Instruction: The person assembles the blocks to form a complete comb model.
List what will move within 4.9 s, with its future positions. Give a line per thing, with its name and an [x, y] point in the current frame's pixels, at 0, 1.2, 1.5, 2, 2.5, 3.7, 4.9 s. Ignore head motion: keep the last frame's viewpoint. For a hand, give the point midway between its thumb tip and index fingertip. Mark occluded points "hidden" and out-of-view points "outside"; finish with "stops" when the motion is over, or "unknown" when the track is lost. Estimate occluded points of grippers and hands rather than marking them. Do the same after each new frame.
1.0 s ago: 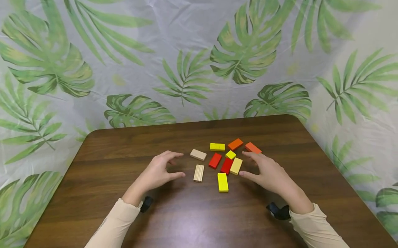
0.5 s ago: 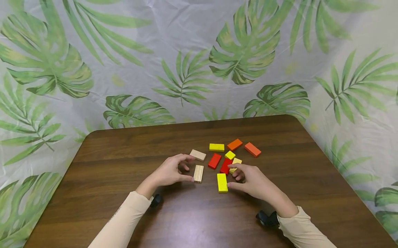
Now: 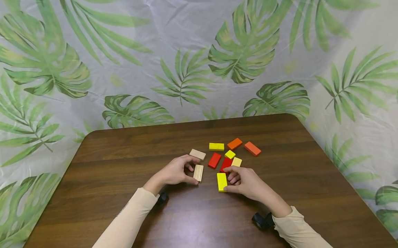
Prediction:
striped wooden block: [198, 173] [187, 169] [177, 163] stops
bright yellow rectangular block: [222, 182] [222, 182] [222, 182] [221, 184] [221, 184] [200, 186] [183, 180]
left hand: [202, 172] [191, 169] [181, 164] stops
right hand: [225, 180] [225, 183] [225, 182] [224, 184] [225, 184] [204, 186] [187, 180]

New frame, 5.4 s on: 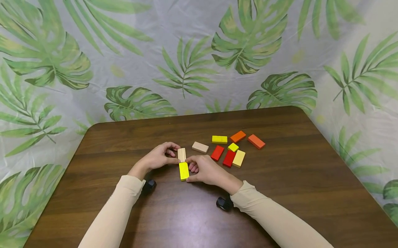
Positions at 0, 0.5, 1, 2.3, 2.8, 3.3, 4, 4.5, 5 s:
right hand: [189, 171] [188, 170] [188, 170] [187, 171] [192, 165] [200, 152] [202, 153] [203, 150] [202, 150]

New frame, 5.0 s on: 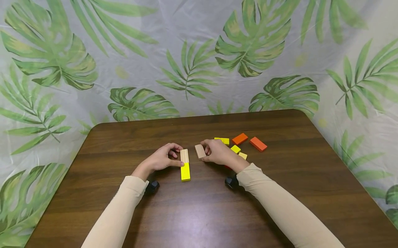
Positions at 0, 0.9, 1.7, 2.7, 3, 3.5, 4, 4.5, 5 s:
plain wooden block: [200, 152] [201, 158] [203, 174] [197, 183] [195, 186] [191, 185] stops
right hand: [204, 151] [205, 158] [206, 175] [201, 185] [199, 187] [195, 186] stops

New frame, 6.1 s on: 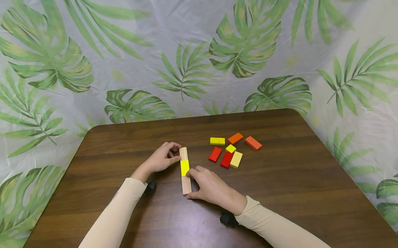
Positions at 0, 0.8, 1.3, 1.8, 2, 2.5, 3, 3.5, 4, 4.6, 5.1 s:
small yellow cube: [231, 149] [231, 149] [231, 149] [231, 149] [231, 149] [230, 148] [230, 148] [231, 148] [231, 147] [220, 159] [210, 176]
left hand: [184, 152] [188, 177] stops
right hand: [190, 186] [211, 162] [227, 151] [231, 148] [232, 147] [232, 149] [231, 148] [235, 149] [235, 148] [226, 160] [216, 176]

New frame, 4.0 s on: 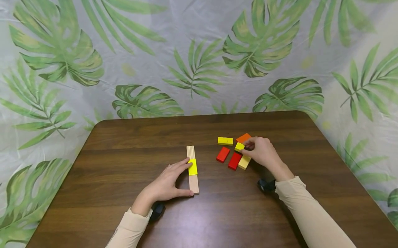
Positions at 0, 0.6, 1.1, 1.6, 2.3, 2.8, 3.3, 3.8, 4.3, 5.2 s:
small yellow cube: [239, 147] [230, 160] [218, 177] [208, 195] [198, 200] [196, 199] stops
right hand: [244, 149] [235, 161] [224, 177] [215, 194] [204, 198] [202, 198] [201, 199] [201, 199] [201, 200] [230, 164]

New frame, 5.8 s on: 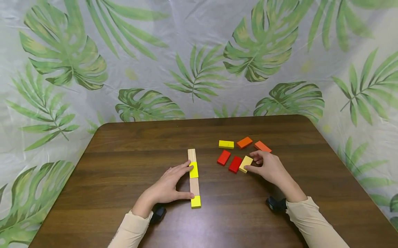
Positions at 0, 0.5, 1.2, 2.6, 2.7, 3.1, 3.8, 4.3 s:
pale yellow block: [246, 164] [246, 164] [246, 164] [242, 165] [242, 165] [237, 168] [224, 184] [218, 196]
right hand: [248, 161] [247, 164] [250, 165] [247, 165] [246, 166] [242, 169] [231, 185] [224, 195]

